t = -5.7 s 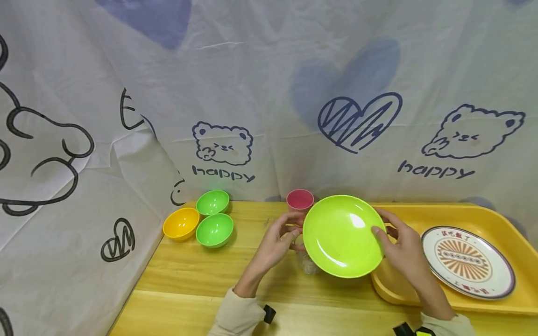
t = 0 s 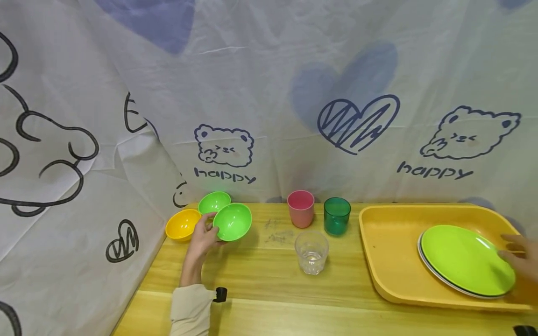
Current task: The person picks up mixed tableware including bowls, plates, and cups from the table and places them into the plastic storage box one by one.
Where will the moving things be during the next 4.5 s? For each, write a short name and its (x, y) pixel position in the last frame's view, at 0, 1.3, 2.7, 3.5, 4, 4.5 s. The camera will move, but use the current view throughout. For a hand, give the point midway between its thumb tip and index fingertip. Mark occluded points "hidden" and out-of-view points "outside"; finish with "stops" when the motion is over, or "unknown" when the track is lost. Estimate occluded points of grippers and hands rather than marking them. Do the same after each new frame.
green bowl: (232, 222) (250, 210) (261, 211) (276, 217) (290, 225) (301, 232)
left hand: (219, 217) (233, 206) (244, 207) (258, 210) (269, 214) (281, 220)
right hand: (486, 232) (435, 209) (374, 197) (351, 206) (331, 213) (323, 217)

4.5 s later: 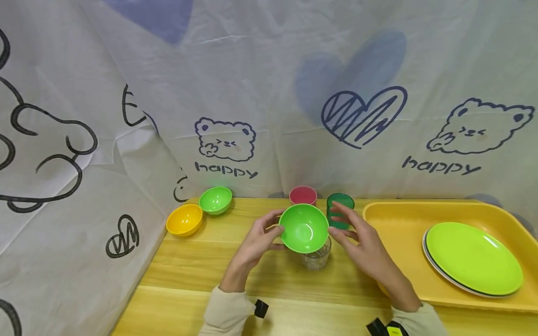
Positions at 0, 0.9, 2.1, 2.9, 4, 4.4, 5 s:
green bowl: (303, 229) (314, 232) (348, 230) (396, 225) (393, 227) (395, 227) (399, 228)
left hand: (283, 216) (292, 218) (272, 219) (213, 222) (178, 222) stops
right hand: (326, 214) (323, 216) (357, 207) (399, 203) (401, 214) (402, 216) (402, 207)

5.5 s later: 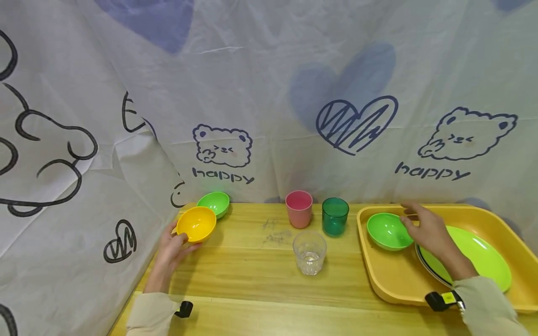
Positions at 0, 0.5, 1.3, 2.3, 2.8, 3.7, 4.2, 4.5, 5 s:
yellow bowl: (196, 225) (217, 223) (246, 217) (267, 219) (277, 221) (296, 230) (299, 230) (302, 231) (321, 229)
left hand: (187, 226) (205, 222) (233, 213) (252, 213) (261, 214) (279, 220) stops
right hand: (392, 208) (389, 205) (374, 200) (348, 203) (332, 209) (309, 218) (312, 216) (315, 216) (332, 212)

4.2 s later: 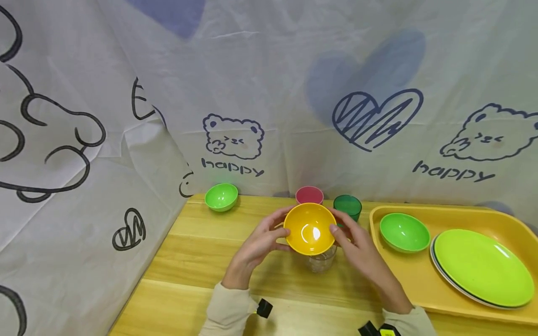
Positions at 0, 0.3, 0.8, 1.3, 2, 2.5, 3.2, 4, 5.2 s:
yellow bowl: (310, 229) (314, 230) (335, 229) (371, 224) (410, 215) (414, 226) (408, 228) (406, 230) (406, 232)
green bowl: (221, 197) (221, 197) (221, 197) (221, 197) (221, 197) (221, 198) (222, 198) (220, 200) (232, 206)
left hand: (291, 216) (295, 218) (293, 215) (257, 209) (217, 203) (214, 200) (214, 203) (212, 205) (219, 206)
right hand: (324, 214) (327, 214) (345, 211) (380, 204) (416, 196) (419, 207) (415, 217) (414, 219) (414, 212)

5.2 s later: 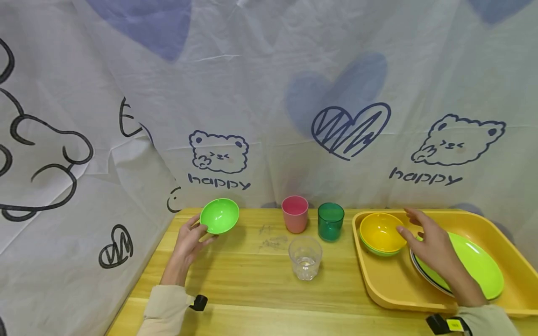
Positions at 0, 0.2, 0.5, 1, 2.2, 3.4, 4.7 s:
green bowl: (219, 216) (222, 217) (227, 218) (242, 224) (287, 243) (317, 250) (372, 228)
left hand: (207, 218) (210, 218) (214, 218) (227, 221) (269, 233) (296, 236) (298, 244)
right hand: (391, 215) (385, 214) (377, 215) (362, 217) (319, 227) (327, 230) (384, 213)

